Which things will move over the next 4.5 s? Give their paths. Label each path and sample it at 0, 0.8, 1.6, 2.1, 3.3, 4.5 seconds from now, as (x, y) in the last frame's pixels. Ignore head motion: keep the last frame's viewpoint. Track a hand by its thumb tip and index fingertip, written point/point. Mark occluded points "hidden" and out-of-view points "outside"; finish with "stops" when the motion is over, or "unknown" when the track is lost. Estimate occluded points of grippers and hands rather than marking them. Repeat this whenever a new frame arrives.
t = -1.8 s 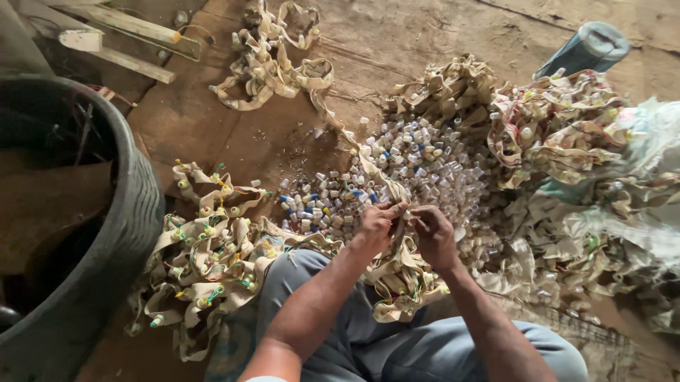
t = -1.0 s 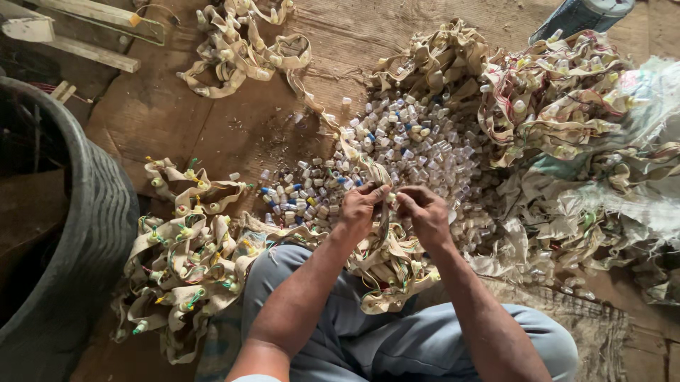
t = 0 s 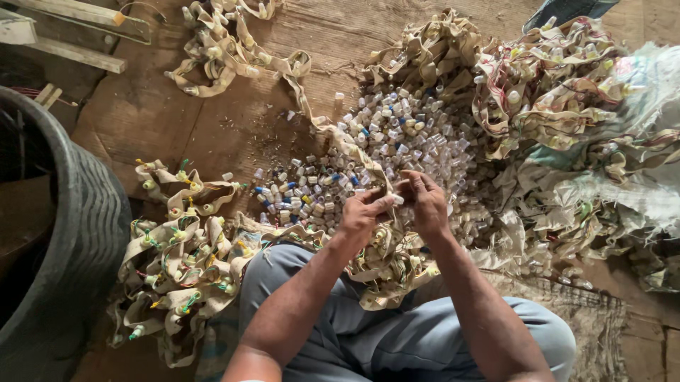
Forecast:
beige fabric strip with small light sockets: (389, 197) (387, 195) (404, 210) (385, 199) (394, 194) (390, 188)
left hand: (388, 198)/(392, 192) (381, 190)/(384, 186) (401, 217)/(405, 217) (373, 186)/(380, 192) (379, 192)/(388, 182) (388, 198)/(388, 200)
right hand: (414, 175)/(399, 179) (392, 196)/(396, 188) (403, 187)/(394, 187) (391, 193)/(393, 183) (406, 197)/(404, 183) (400, 186)/(399, 185)

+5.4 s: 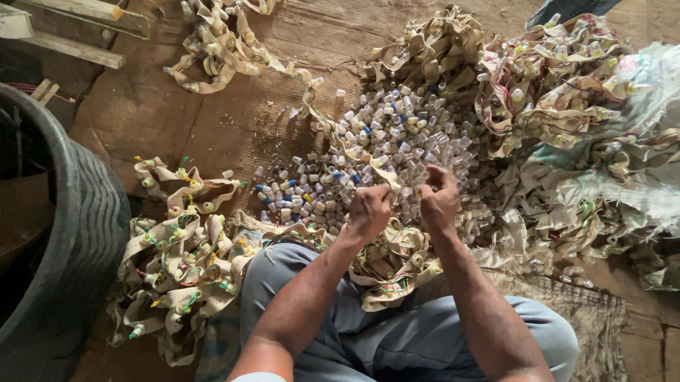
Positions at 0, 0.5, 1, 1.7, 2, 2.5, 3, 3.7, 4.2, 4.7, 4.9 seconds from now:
beige fabric strip with small light sockets: (394, 188) (395, 199) (377, 186) (380, 187) (386, 192) (385, 205) (383, 194) (384, 196) (382, 188) (364, 182) (358, 174)
left hand: (388, 193)/(387, 201) (387, 187)/(393, 197) (378, 181)/(382, 190) (382, 180)/(386, 186) (384, 183)/(390, 191) (404, 232)/(399, 232) (377, 178)/(381, 186) (376, 180)/(378, 189) (356, 166)/(365, 169) (298, 57)/(311, 62) (359, 164)/(368, 169)
right hand: (422, 183)/(428, 168) (399, 183)/(393, 186) (386, 193)/(391, 178) (393, 191)/(394, 182) (420, 182)/(420, 165) (391, 191)/(391, 194) (394, 191)/(391, 186) (394, 194)/(392, 180) (436, 178)/(451, 159) (366, 269)/(378, 203) (370, 247)/(366, 209)

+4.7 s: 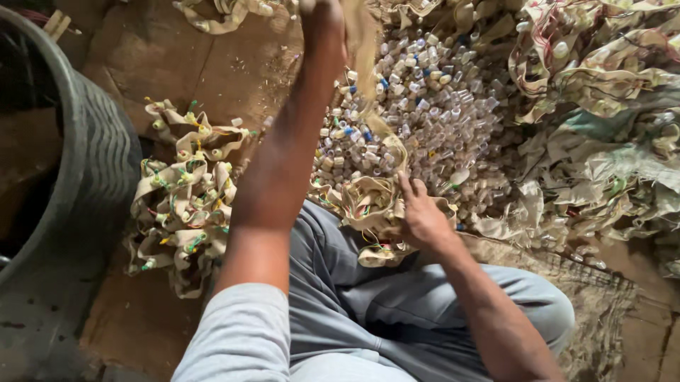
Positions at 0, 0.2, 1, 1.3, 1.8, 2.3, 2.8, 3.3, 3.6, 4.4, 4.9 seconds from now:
beige fabric strip with small light sockets: (388, 143) (382, 135) (390, 61) (367, 67) (389, 106) (394, 142) (383, 158) (396, 155) (398, 159) (375, 149) (370, 148)
red-handled pliers: hidden hidden (397, 235) (397, 235) (397, 235) (401, 230) (438, 229) (419, 220) (421, 222) (404, 221) (406, 222)
left hand: outside/(340, 5) (385, 123)/(393, 130) (349, 14)/(344, 14) (359, 60)/(351, 66) (405, 189)/(396, 185) (379, 193)/(370, 197) (377, 197)/(369, 203) (388, 201)/(384, 201) (391, 204)/(392, 196) (384, 162)/(382, 162) (378, 169)/(372, 164)
right hand: (383, 233)/(401, 167) (387, 212)/(387, 172) (492, 150)/(494, 137) (465, 157)/(466, 146) (406, 226)/(415, 226) (400, 222)/(408, 225) (429, 234)/(431, 229) (415, 245)/(415, 233) (417, 240)/(422, 231) (406, 249)/(398, 230) (408, 240)/(412, 226)

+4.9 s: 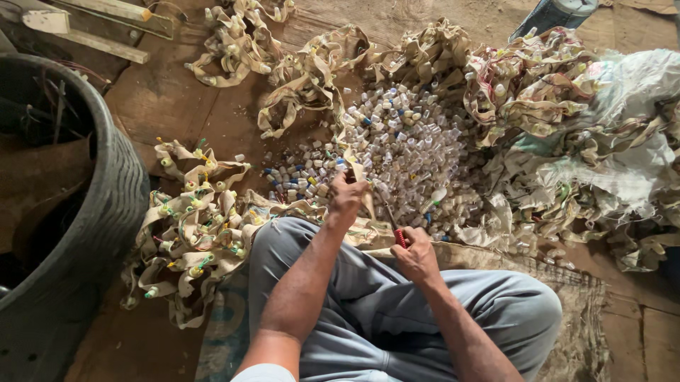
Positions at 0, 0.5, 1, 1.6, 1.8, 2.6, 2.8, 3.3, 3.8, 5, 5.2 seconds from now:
beige fabric strip with small light sockets: (356, 168) (353, 167) (355, 167) (356, 167) (356, 168) (357, 162) (369, 161) (364, 166) (371, 170) (343, 151) (337, 149)
red-handled pliers: (392, 223) (385, 224) (384, 224) (387, 224) (386, 222) (408, 204) (410, 186) (406, 161) (405, 167) (394, 182) (390, 187)
left hand: (364, 185)/(358, 183) (365, 181)/(357, 173) (364, 184)/(358, 177) (366, 182)/(359, 177) (367, 183)/(360, 175) (357, 173)/(359, 182) (371, 176)/(368, 187) (364, 173)/(365, 188) (376, 184)/(375, 187) (361, 175)/(350, 168) (357, 167)/(344, 162)
right hand: (396, 247)/(398, 235) (396, 251)/(395, 245) (394, 253)/(392, 247) (386, 245)/(396, 232) (381, 239)/(388, 243) (402, 221)/(399, 219) (394, 197)/(400, 191) (386, 178)/(392, 174) (384, 179)/(393, 175) (391, 194)/(392, 187) (393, 207)/(388, 200)

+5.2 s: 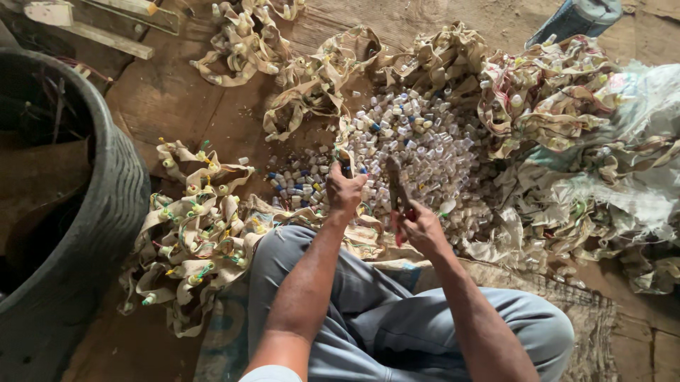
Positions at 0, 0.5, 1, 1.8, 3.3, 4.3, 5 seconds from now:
beige fabric strip with small light sockets: (344, 154) (350, 156) (354, 155) (351, 155) (355, 164) (352, 160) (360, 160)
red-handled pliers: (398, 198) (386, 208) (389, 208) (402, 207) (409, 196) (382, 216) (385, 212)
left hand: (364, 174)/(351, 168) (363, 174)/(353, 170) (367, 178)/(360, 174) (359, 174)/(353, 167) (376, 183)/(370, 181) (364, 173)/(355, 173) (366, 180)/(361, 177)
right hand: (401, 216)/(395, 209) (390, 233)/(389, 214) (391, 227)/(388, 215) (400, 215)/(396, 218) (401, 194)/(405, 192) (383, 226)/(387, 226) (385, 228)/(393, 220)

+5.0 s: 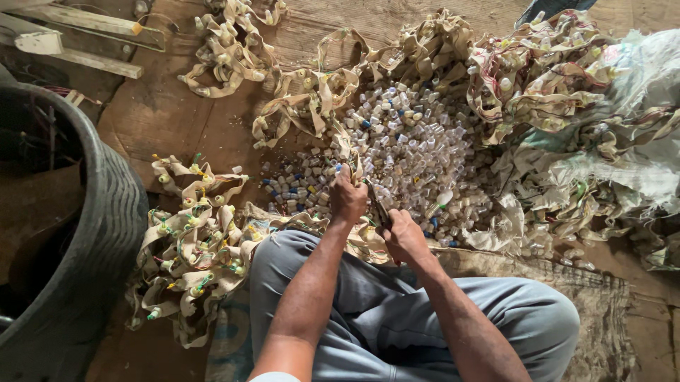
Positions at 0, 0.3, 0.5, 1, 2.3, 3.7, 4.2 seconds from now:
beige fabric strip with small light sockets: (353, 162) (353, 163) (352, 163) (343, 162) (368, 179) (345, 167) (345, 168)
red-handled pliers: (380, 212) (383, 209) (384, 208) (402, 215) (403, 192) (385, 208) (384, 208)
left hand: (360, 182)/(354, 179) (361, 179)/(355, 177) (361, 178)/(355, 175) (356, 177)/(352, 173) (379, 193)/(380, 187) (361, 179)/(361, 181) (359, 185)/(358, 190)
right hand: (382, 228)/(389, 221) (389, 226)/(392, 219) (379, 227)/(388, 224) (389, 210)/(394, 225) (386, 194)/(395, 188) (390, 225)/(385, 210) (387, 224)/(387, 205)

